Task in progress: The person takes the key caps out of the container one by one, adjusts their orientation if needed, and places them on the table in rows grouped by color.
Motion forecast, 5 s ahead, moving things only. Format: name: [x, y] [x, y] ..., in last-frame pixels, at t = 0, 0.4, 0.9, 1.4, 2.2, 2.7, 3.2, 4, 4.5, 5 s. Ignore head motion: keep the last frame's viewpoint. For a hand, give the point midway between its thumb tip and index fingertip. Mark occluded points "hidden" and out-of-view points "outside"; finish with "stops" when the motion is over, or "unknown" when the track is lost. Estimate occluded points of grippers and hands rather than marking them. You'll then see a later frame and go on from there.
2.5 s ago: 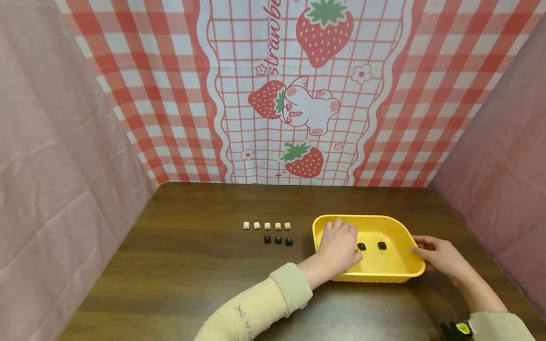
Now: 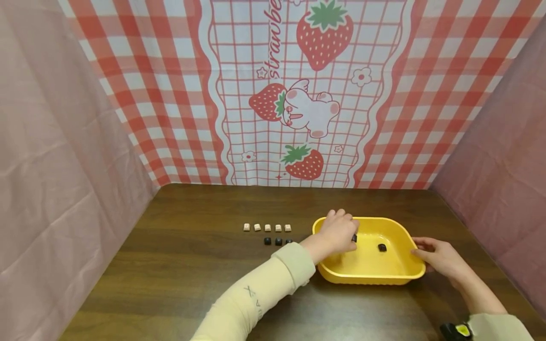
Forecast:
black key cap: [354, 238] [343, 235] [317, 231] [290, 229] [260, 234] [256, 240] [257, 240] hidden hidden [257, 241]
left hand: [358, 239] [345, 235] [322, 231] [295, 230] [266, 236] [263, 240] [263, 240] [279, 229] [308, 229] [336, 232]

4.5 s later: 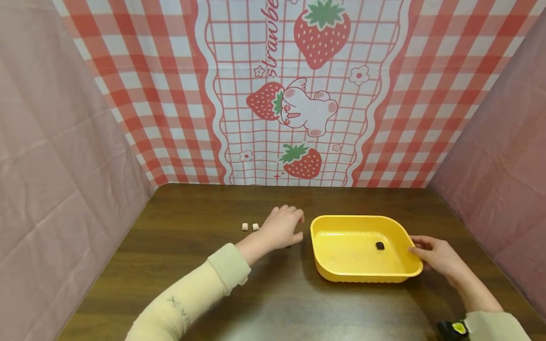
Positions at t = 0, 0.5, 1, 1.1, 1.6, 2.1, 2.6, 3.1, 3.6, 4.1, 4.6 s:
black key cap: [380, 245] [380, 245] [380, 245] [380, 245] [380, 245] [380, 245] [382, 245] [384, 246] [379, 242] [375, 237] [369, 231]
left hand: [307, 228] [334, 231] [356, 238] [361, 241] [378, 249] [385, 248] [385, 241] [385, 245] [383, 247] [381, 242] [371, 232]

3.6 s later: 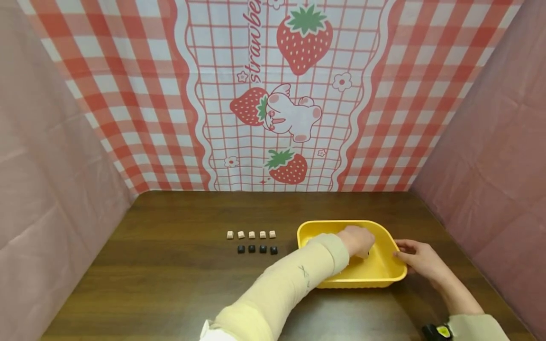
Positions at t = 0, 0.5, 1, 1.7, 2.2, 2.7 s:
black key cap: [365, 246] [360, 241] [354, 236] [321, 231] [284, 226] hidden
left hand: [369, 251] [366, 246] [356, 237] [324, 229] [287, 227] unknown

